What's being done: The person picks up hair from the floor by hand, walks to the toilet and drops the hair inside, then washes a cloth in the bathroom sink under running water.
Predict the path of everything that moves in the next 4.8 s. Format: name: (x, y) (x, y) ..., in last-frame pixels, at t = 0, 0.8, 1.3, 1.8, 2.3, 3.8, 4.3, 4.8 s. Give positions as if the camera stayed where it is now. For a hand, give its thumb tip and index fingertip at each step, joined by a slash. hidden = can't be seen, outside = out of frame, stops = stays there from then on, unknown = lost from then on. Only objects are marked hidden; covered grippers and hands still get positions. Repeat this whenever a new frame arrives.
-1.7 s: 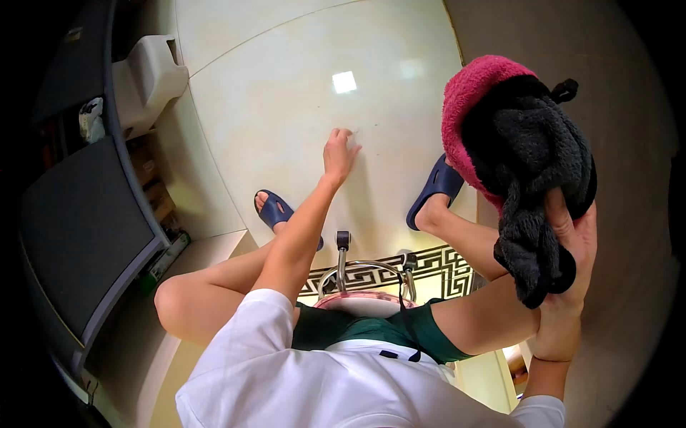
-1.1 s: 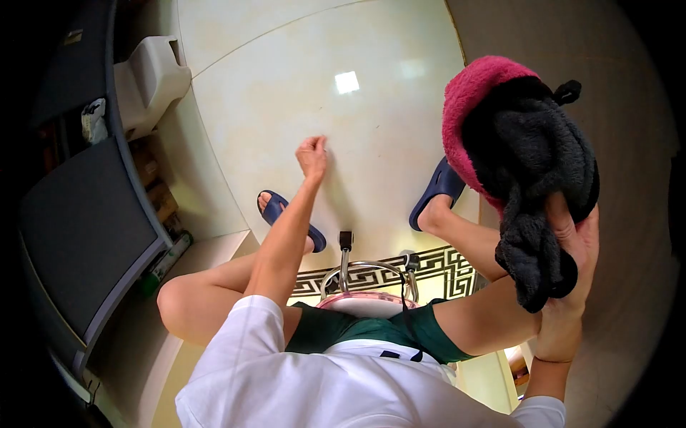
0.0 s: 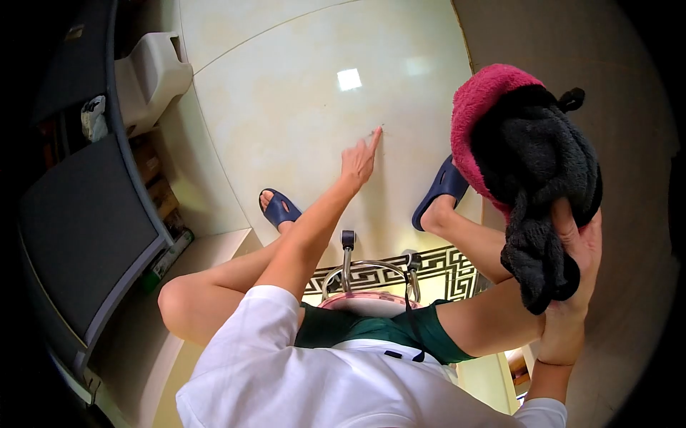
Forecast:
small clump of hair: (373, 132) (370, 124) (370, 146) (330, 115) (316, 155) (386, 122) (333, 104) (319, 108)
left hand: (366, 156)/(375, 130) (373, 150)/(376, 124) (353, 171)/(372, 147) (322, 147)/(332, 116) (328, 189)/(321, 156) (372, 148)/(383, 122) (325, 138)/(325, 108) (320, 138)/(309, 107)

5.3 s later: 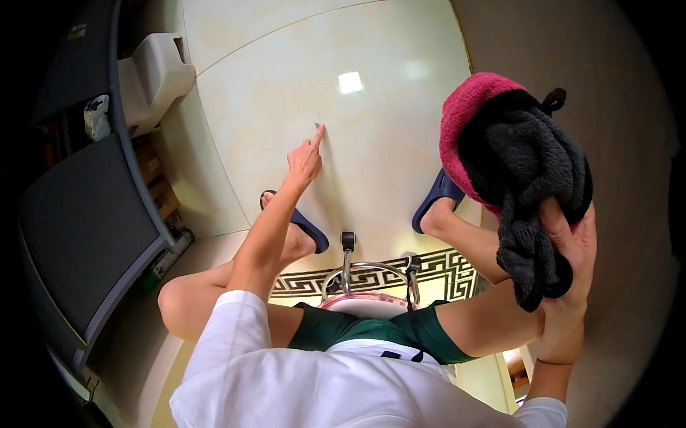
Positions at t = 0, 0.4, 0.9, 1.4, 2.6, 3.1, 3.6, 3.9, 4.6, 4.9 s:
pink and dark gray cloth: (517, 176) (516, 177) (511, 177) (513, 171) (498, 113) (451, 53) (432, 71) (320, 98) (416, 91) (366, 114)
small clump of hair: (317, 125) (314, 125) (330, 127) (336, 131) (236, 192) (202, 206) (206, 223) (189, 218) (157, 232) (157, 232)
left hand: (312, 155)/(321, 125) (326, 151)/(305, 126) (338, 158)/(333, 126) (337, 130)/(336, 129) (235, 207)/(210, 182) (202, 213)/(177, 195) (205, 231)/(176, 206) (187, 226)/(164, 200) (161, 242)/(139, 215) (160, 241)/(139, 212)

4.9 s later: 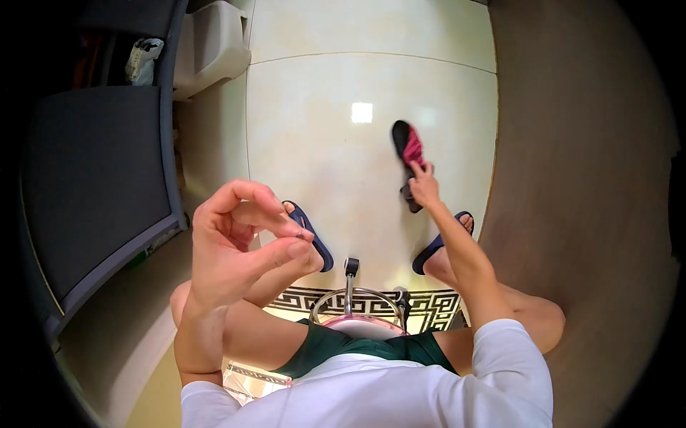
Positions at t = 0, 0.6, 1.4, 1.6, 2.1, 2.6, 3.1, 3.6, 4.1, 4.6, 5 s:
pink and dark gray cloth: (409, 158) (445, 161) (465, 123) (457, 135) (393, 204) (346, 168) (327, 145) (313, 165) (399, 150) (356, 173) (324, 172)
small clump of hair: (303, 236) (321, 230) (338, 205) (335, 212) (289, 244) (236, 251) (229, 241) (227, 235) (225, 241) (223, 238) (209, 240)
left hand: (301, 246)/(279, 208) (319, 236)/(296, 204) (342, 214)/(311, 176) (337, 221)/(307, 181) (288, 253)/(265, 217) (239, 259)/(210, 224) (232, 252)/(204, 215) (231, 243)/(204, 209) (232, 253)/(198, 210) (231, 251)/(197, 210) (215, 248)/(186, 210)
right hand: (414, 179)/(413, 161) (464, 161)/(451, 150) (471, 149)/(466, 116) (469, 155)/(464, 131) (392, 220)/(403, 195) (333, 180)/(362, 163) (318, 164)/(351, 129) (328, 171)/(324, 162) (407, 157)/(410, 150) (349, 194)/(357, 161) (326, 172)/(329, 166)

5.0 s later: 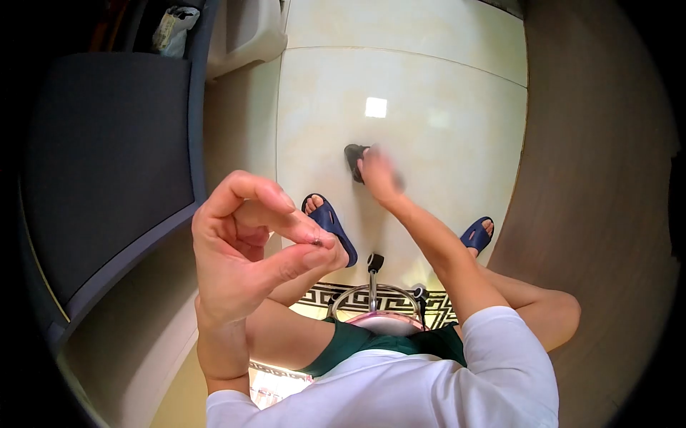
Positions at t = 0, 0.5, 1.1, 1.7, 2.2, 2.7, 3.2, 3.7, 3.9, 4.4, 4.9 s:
pink and dark gray cloth: (364, 165) (396, 214) (407, 226) (397, 141) (484, 202) (475, 134) (401, 162) (481, 187) (435, 169) (339, 142) (339, 150)
small clump of hair: (318, 243) (354, 232) (371, 235) (379, 202) (391, 219) (364, 210) (418, 167) (423, 186) (402, 173) (291, 192) (291, 204)
left hand: (322, 253)/(287, 206) (352, 247)/(325, 199) (372, 251)/(344, 197) (376, 213)/(354, 169) (389, 230)/(370, 189) (365, 216)/(335, 172) (418, 176)/(399, 134) (426, 197)/(401, 152) (410, 185)/(377, 136) (296, 201)/(256, 156) (300, 219)/(257, 166)
right hand: (366, 165)/(370, 159) (397, 220)/(398, 210) (397, 229)/(423, 213) (399, 136)/(415, 126) (487, 196)/(498, 193) (477, 128)/(491, 120) (402, 170)/(407, 148) (480, 186)/(493, 172) (435, 174)/(442, 151) (340, 151)/(343, 125) (337, 147)/(335, 141)

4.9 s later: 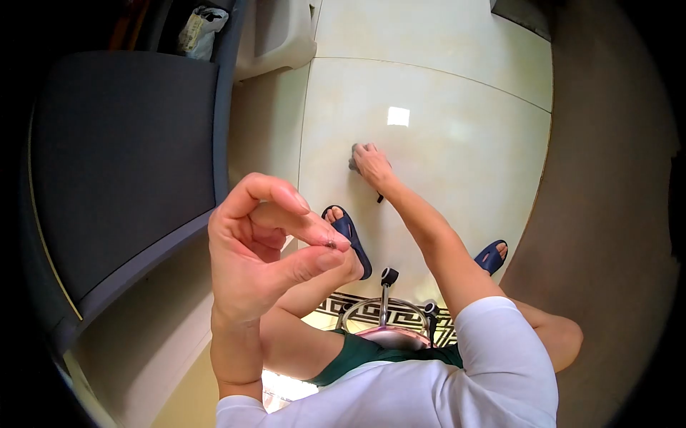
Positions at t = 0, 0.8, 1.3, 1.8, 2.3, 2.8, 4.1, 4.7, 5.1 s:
pink and dark gray cloth: (362, 166) (423, 215) (417, 73) (380, 138) (415, 220) (430, 230) (460, 282) (465, 284) (470, 283)
small clump of hair: (331, 244) (425, 302) (415, 214) (402, 254) (443, 312) (515, 234) (476, 294) (482, 291) (485, 282)
left hand: (338, 257)/(301, 206) (415, 309)/(403, 274) (428, 225)/(375, 168) (412, 257)/(361, 207) (438, 325)/(419, 278) (513, 242)/(509, 209) (475, 296)/(478, 280) (481, 296)/(483, 276) (484, 285)/(485, 266)
right hand: (361, 163)/(360, 156) (421, 207)/(424, 192) (412, 73)/(428, 60) (384, 148)/(379, 136) (416, 234)/(412, 212) (430, 234)/(429, 226) (475, 273)/(461, 263) (484, 272)/(472, 257) (459, 292)/(485, 268)

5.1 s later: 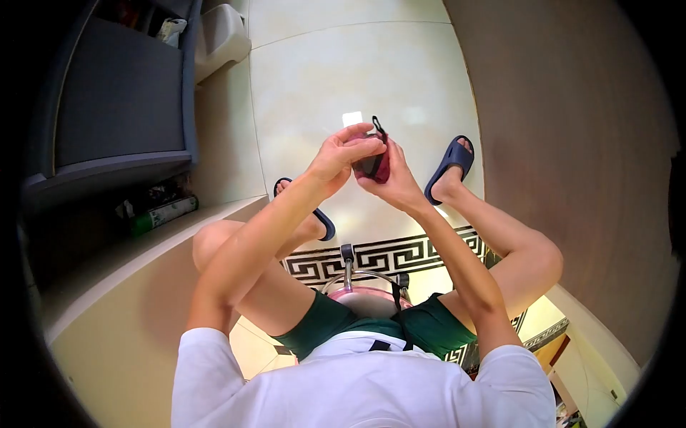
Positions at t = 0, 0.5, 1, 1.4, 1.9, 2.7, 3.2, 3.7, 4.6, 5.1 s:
pink and dark gray cloth: (372, 158) (420, 185) (376, 171) (307, 123) (399, 155) (289, 128) (286, 141) (294, 148) (398, 171) (451, 102)
small clump of hair: (381, 142) (374, 127) (232, 91) (174, 106) (156, 87) (147, 99) (152, 91) (153, 93) (191, 128) (226, 95)
left hand: (374, 141)/(372, 127) (371, 132)/(371, 114) (227, 92)/(243, 69) (165, 106)/(185, 82) (144, 89)/(169, 66) (135, 102)/(161, 74) (147, 89)/(164, 72) (146, 92)/(167, 73) (185, 129)/(205, 97) (228, 94)/(233, 80)
right hand: (366, 176)/(377, 133) (416, 185)/(426, 178) (367, 175)/(392, 179) (304, 134)/(323, 118) (398, 153)/(399, 154) (287, 142)/(296, 118) (279, 151)/(281, 147) (291, 159)/(289, 159) (398, 175)/(392, 170) (446, 104)/(454, 96)

